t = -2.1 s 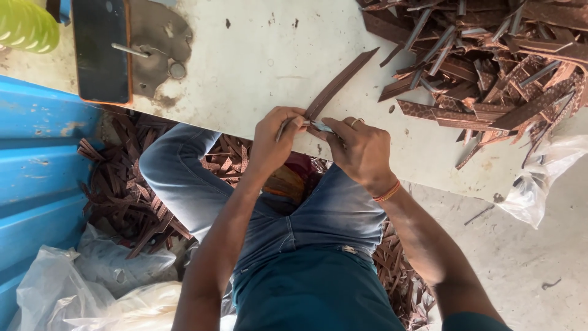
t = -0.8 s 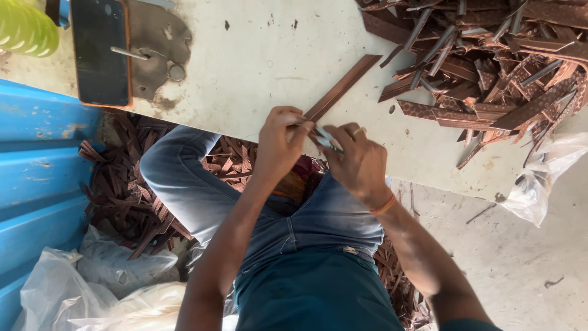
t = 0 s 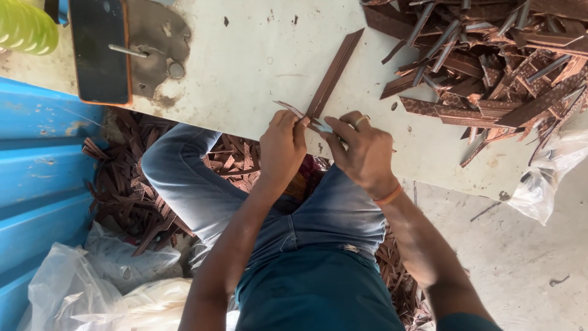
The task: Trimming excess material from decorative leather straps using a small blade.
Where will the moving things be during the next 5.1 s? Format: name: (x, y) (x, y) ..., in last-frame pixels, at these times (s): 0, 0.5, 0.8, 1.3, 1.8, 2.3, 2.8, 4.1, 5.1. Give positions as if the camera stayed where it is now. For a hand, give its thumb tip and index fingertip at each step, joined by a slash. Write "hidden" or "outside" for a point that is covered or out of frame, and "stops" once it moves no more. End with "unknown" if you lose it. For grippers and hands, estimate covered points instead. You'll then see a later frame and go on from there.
small thread snips: (322, 127) (319, 126) (321, 127) (326, 130) (327, 129) (324, 128) (323, 126) (333, 142) (476, 128)
brown V-shaped leather strap: (321, 98) (322, 99) (323, 100) (325, 103) (324, 101) (324, 101) (323, 100) (328, 107) (190, 194)
left hand: (305, 118)/(300, 124) (302, 123)/(300, 124) (306, 128)/(304, 122) (302, 120)/(300, 121) (299, 119)/(300, 121) (296, 118)/(299, 119) (297, 121)/(300, 122) (276, 160)/(283, 162) (301, 158)/(302, 162)
right hand: (323, 134)/(329, 122) (321, 130)/(321, 121) (321, 128)/(326, 119) (324, 133)/(329, 123) (322, 132)/(331, 125) (321, 131)/(327, 125) (319, 129)/(323, 122) (319, 143)/(330, 121) (481, 123)/(477, 116)

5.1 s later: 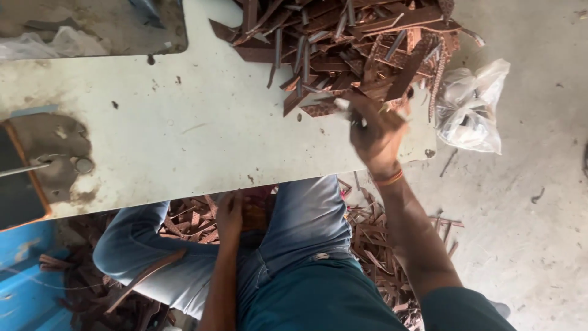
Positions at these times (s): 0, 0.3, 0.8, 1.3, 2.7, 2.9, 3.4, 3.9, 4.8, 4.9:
small thread snips: (352, 112) (288, 185) (255, 178) (254, 170) (255, 145) (239, 171) (255, 170) (251, 173) (235, 165) (237, 161)
brown V-shaped leather strap: (147, 273) (147, 273) (147, 273) (139, 292) hidden hidden hidden hidden hidden hidden
brown V-shaped leather strap: hidden (323, 146) (222, 182) (221, 177) (213, 146) (222, 143) (226, 143) (223, 146) (216, 145) (218, 144)
left hand: (240, 194)/(244, 196) (288, 200)/(281, 177) (217, 179)/(209, 168) (138, 292)/(141, 284) (230, 171)/(214, 166) (234, 175)/(221, 165) (223, 165)/(221, 169) (221, 165)/(219, 167) stops
right hand: (354, 107)/(347, 103) (289, 175)/(281, 170) (258, 178)/(246, 166) (248, 174)/(243, 156) (247, 152)/(248, 144) (226, 178)/(227, 171) (250, 172)/(247, 161) (243, 174)/(241, 160) (243, 163)/(238, 159) (244, 163)/(240, 159)

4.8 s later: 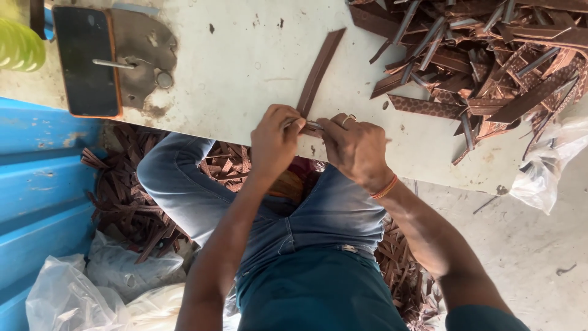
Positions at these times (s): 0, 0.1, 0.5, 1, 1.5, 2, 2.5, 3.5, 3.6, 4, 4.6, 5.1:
small thread snips: (316, 126) (320, 124) (317, 130) (314, 124) (330, 141) (324, 135) (314, 127) (310, 122) (312, 123) (309, 125) (316, 126) (325, 135)
left hand: (300, 119)/(298, 120) (300, 121)/(300, 120) (300, 121)/(302, 119) (302, 120)/(301, 119) (308, 128)/(304, 125) (296, 126)/(292, 126) (299, 126)/(293, 126) (294, 122)/(291, 123) (292, 121)/(290, 123) (292, 122)/(291, 124) (290, 124)/(291, 126) (313, 128)/(301, 121)
right hand: (325, 128)/(321, 122) (326, 127)/(323, 122) (323, 134)/(325, 125) (319, 131)/(318, 122) (319, 138)/(324, 125) (324, 137)/(328, 127) (320, 128)/(317, 119) (319, 122)/(319, 120) (320, 122)/(320, 121) (314, 126)/(312, 118) (317, 125)/(323, 123) (318, 134)/(322, 127)

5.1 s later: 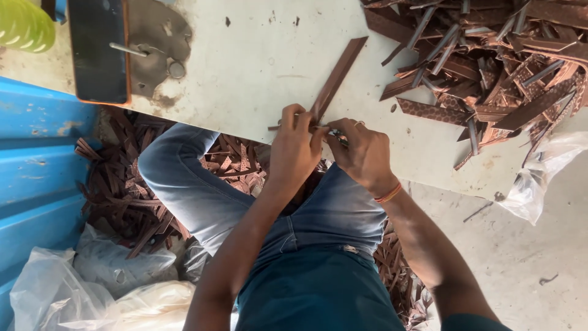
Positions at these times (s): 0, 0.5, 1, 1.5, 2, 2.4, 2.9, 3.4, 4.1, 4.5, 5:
small thread snips: (335, 134) (334, 133) (330, 132) (320, 128) (322, 127) (346, 155) (300, 179) outside (365, 208) (363, 164) (361, 119)
brown V-shaped leather strap: (322, 103) (322, 103) (318, 106) (323, 110) (326, 107) (336, 111) (215, 184) (176, 218) hidden hidden hidden
brown V-shaped leather strap: hidden hidden hidden hidden hidden hidden (563, 123) outside (305, 130) (317, 107) (322, 93)
left hand: (323, 126)/(312, 119) (313, 123)/(308, 119) (301, 123)/(294, 123) (304, 127)/(299, 127) (298, 121)/(295, 120) (274, 155)/(275, 151) (293, 161)/(292, 156) (156, 178)/(149, 178) (307, 171)/(317, 168) (296, 179)/(301, 172) (314, 123)/(310, 110)
right hand: (328, 133)/(333, 126) (327, 133)/(335, 127) (326, 134)/(333, 127) (323, 131)/(330, 132) (320, 131)/(326, 124) (334, 152)/(348, 133) (318, 189)/(322, 161) (564, 132)/(577, 133) (361, 198)/(359, 189) (354, 159)/(341, 154) (358, 123)/(365, 103)

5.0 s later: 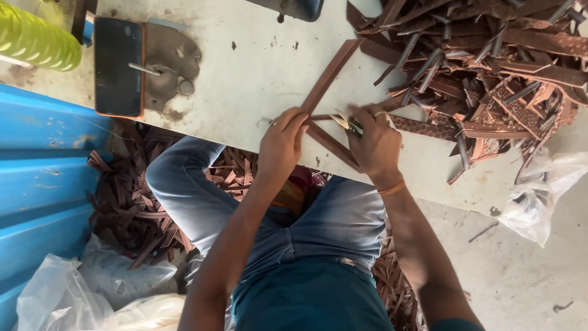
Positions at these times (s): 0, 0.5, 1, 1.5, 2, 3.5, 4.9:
small thread snips: (349, 125) (342, 140) (331, 152) (325, 146) (316, 139) (324, 144) (313, 138)
brown V-shaped leather strap: (313, 101) (315, 111) (318, 117) stops
left hand: (307, 129)/(304, 118) (306, 133)/(303, 126) (306, 130)/(301, 130) stops
right hand: (347, 128)/(353, 110) (324, 138)/(329, 125) (331, 152)/(330, 135) (320, 149)/(326, 136) (322, 144)/(322, 136) (322, 140)/(325, 136) (318, 141)/(318, 137)

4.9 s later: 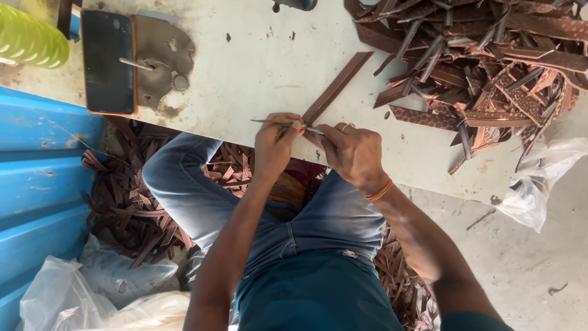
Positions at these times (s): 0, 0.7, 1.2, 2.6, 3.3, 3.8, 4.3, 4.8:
small thread snips: (315, 131) (315, 129) (320, 135) (313, 130) (312, 132) (315, 131) (341, 154) (274, 190)
brown V-shaped leather strap: (318, 108) (317, 109) (319, 109) (314, 109) (317, 111) (318, 111) (332, 117) (170, 228)
left hand: (298, 122)/(303, 125) (293, 120)/(298, 120) (307, 128)/(302, 126) (294, 121)/(293, 127) (291, 120)/(289, 122) (290, 121)/(288, 120) (277, 157)/(280, 153) (285, 168)/(281, 161)
right hand: (320, 133)/(320, 129) (320, 131)/(321, 128) (317, 138)/(323, 126) (314, 133)/(316, 125) (310, 136)/(315, 129) (312, 133)/(320, 123) (330, 156)/(342, 135) (297, 196)/(287, 168)

